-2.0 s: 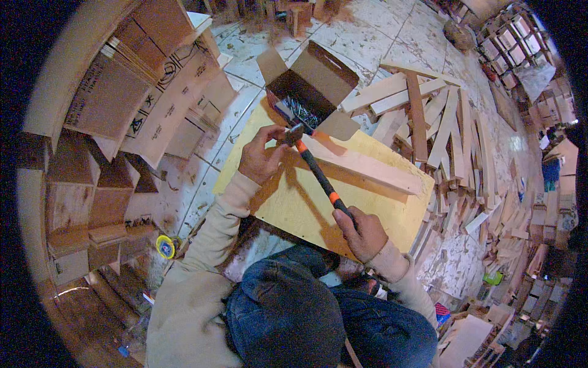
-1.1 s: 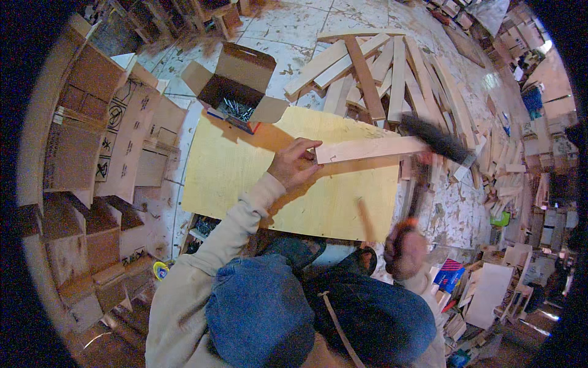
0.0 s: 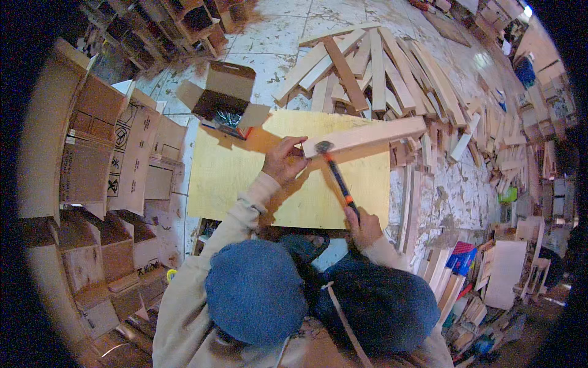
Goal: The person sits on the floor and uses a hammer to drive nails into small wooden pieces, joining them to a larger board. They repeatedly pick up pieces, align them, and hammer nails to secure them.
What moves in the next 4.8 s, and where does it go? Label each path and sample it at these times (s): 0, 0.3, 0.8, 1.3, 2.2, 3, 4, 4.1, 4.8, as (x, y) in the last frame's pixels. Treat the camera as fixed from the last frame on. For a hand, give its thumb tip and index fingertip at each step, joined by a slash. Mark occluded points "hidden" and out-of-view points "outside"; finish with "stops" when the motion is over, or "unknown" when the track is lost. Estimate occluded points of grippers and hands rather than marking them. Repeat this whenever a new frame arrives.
black and orange hammer: (338, 180) (369, 209) (362, 219) stops
pale nailed wooden assembly: (366, 136) (372, 139) (416, 180) (439, 256) (443, 291) stops
brown wooden strip: (345, 73) (345, 73) (345, 73) (345, 73) (345, 73) (345, 73) (358, 150) (357, 155) (266, 157)
tan wooden strip: hidden hidden hidden hidden hidden (413, 207) hidden hidden (409, 195)
left hand: (305, 164)/(304, 142) (312, 161)/(305, 131) (345, 152)/(355, 125) (363, 151)/(375, 114) unknown
right hand: (350, 214)/(355, 219) (369, 236)/(374, 238) (374, 217)/(407, 202) (413, 278)/(429, 268) (407, 264)/(421, 257) (378, 208)/(389, 195) (408, 178)/(404, 174) (408, 185)/(404, 180) (405, 222)/(411, 218)

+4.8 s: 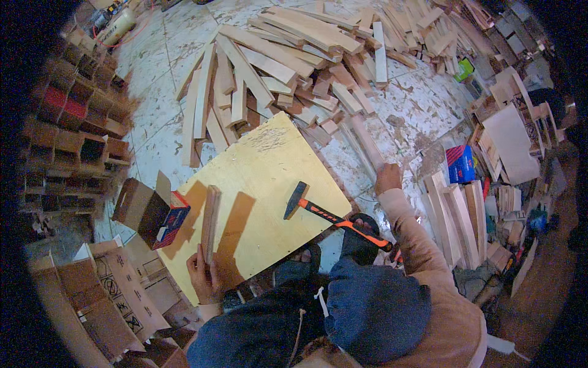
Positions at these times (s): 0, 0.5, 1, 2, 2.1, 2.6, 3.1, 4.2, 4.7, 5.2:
brown wooden strip: (210, 224) (190, 216) (223, 203) (221, 203) (218, 207) (218, 206) (217, 207) (216, 205) (212, 211) (213, 210)
tan wooden strip: (366, 147) (266, 190) (249, 194) (228, 213) (225, 216) (224, 216) (224, 216) (224, 213) (218, 219) (219, 219)
left hand: (213, 262)/(200, 245) (197, 259)/(182, 243) (221, 226)/(213, 208) (193, 259)/(180, 256) (189, 259)/(179, 257) (187, 258)/(178, 257) (185, 259)/(179, 256) (159, 215)/(159, 210) (241, 169)/(238, 159) (255, 167)/(252, 160)
right hand: (379, 175)/(383, 166) (284, 187)/(279, 174) (286, 165)/(282, 141) (279, 158)/(272, 153) (276, 163)/(269, 157) (274, 163)/(269, 158) (278, 167)/(267, 158) (280, 170)/(265, 160) (283, 173)/(266, 160) (300, 184)/(292, 168)

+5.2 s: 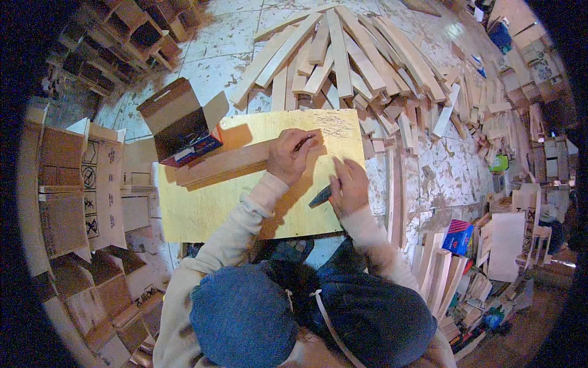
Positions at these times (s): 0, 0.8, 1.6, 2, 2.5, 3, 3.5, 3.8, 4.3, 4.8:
black and orange hammer: (322, 197) (338, 172) (329, 170) (326, 170) (340, 176) (325, 174) (324, 176) (327, 175) (321, 176) (297, 180)
brown wooden strip: (246, 158) (247, 158) (248, 158) (259, 155) (260, 154) (297, 149) (297, 149) (297, 149) (297, 149) (284, 153)
tan wooden strip: (247, 169) (248, 169) (249, 169) (264, 166) (264, 167) (298, 161) (298, 161) (298, 161) (298, 161) (284, 165)
left hand: (311, 142)/(311, 135) (309, 145)/(306, 128) (295, 140)/(295, 121) (258, 165)/(256, 138) (259, 167)/(258, 141) (203, 121)/(194, 114) (192, 150)/(186, 129) (190, 141)/(189, 135) (230, 164)/(226, 156) (241, 171)/(231, 163)
right hand: (337, 180)/(340, 162) (352, 191)/(347, 207) (343, 203)/(345, 208) (337, 192)/(337, 212) (337, 204)/(339, 211) (327, 199)/(329, 204) (324, 200)/(326, 205) (325, 200)/(326, 206) (319, 203)/(322, 211) (293, 210)/(301, 219)

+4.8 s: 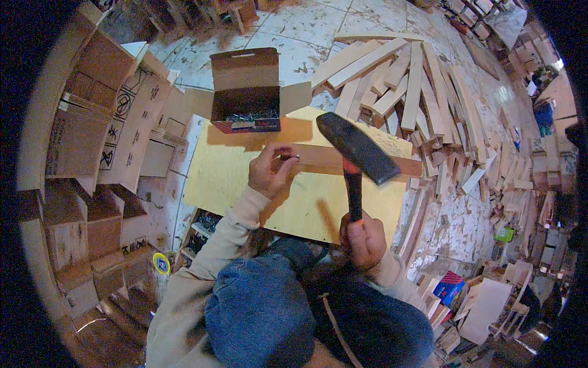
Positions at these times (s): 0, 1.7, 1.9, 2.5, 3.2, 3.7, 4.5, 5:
black and orange hammer: (354, 191) (413, 286) (388, 218) (424, 263) (442, 283) (459, 304) stops
brown wooden strip: (336, 159) (374, 161) (378, 161) (444, 208) (359, 206) (374, 215) stops
tan wooden strip: (334, 170) (374, 172) (377, 172) (464, 237) (362, 204) (387, 215) stops
pale wooden strip: (434, 109) (434, 109) (434, 109) (434, 109) (434, 109) (435, 106) (435, 148) (384, 210)
left hand: (295, 161)/(288, 150) (314, 174)/(313, 154) (313, 174)/(312, 152) (256, 161)/(229, 111) (315, 172)/(322, 163) (260, 178)/(248, 160) (267, 163)/(256, 147) (265, 157)/(253, 142)
right hand: (345, 219)/(343, 228) (352, 242)/(360, 245) (359, 223)/(358, 228) (372, 258)/(373, 256) (355, 247)/(363, 243) (408, 141)/(424, 132) (429, 182)/(425, 181) (412, 231)/(407, 212)

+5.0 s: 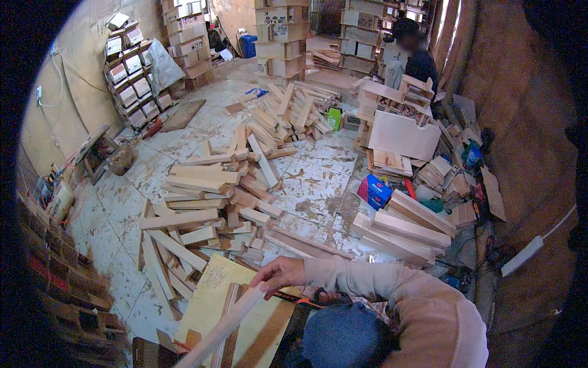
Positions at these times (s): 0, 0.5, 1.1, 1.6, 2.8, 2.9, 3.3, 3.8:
brown wooden strip: (225, 333) (225, 333) hidden hidden hidden hidden hidden (210, 334)
pale wooden strip: (223, 327) (231, 330) (221, 328) (223, 326) (211, 328) (210, 329) (208, 330) (206, 331)
left hand: (208, 367)/outside outside outside outside outside outside stops
right hand: (263, 288)/(252, 286) (256, 307)/(246, 301) (245, 295)/(229, 284) (250, 289)/(238, 284) (240, 285)/(229, 284) (239, 285)/(228, 284) (239, 288)/(230, 286) (241, 284)/(230, 281)

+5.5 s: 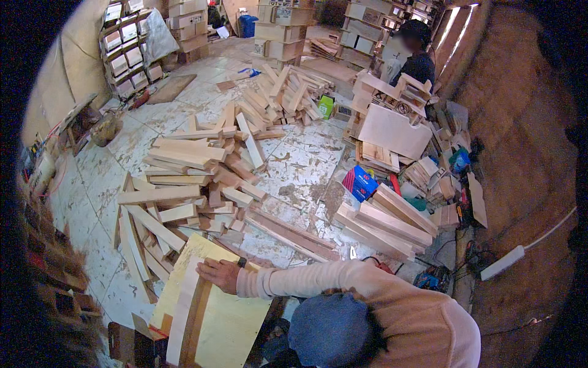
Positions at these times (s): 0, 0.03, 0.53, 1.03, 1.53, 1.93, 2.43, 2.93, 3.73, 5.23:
black and orange hammer: (243, 263) (243, 263) (243, 263) (243, 263) (243, 263) (243, 263) (243, 263) (243, 263) (243, 263) (263, 273)
pale wooden strip: (185, 308) (185, 308) (184, 308) (184, 308) (180, 316) (180, 320) (183, 317) stops
left hand: (186, 348)/(179, 347) (185, 347)/(179, 346) (182, 341)/(179, 338) (139, 350)/(137, 345) (185, 286)/(183, 281) (187, 286)/(185, 283) (182, 286)/(178, 282) (185, 284)/(182, 281) (177, 289)/(175, 287) (193, 283)/(188, 280)
right hand: (215, 280)/(198, 269) (215, 280)/(198, 269) (215, 280)/(198, 269) (213, 280)/(197, 270) (213, 281)/(198, 270) (214, 282)/(200, 270) (229, 328)/(223, 321) (226, 328)/(237, 330) (213, 329)/(206, 324) (272, 286)/(275, 275)

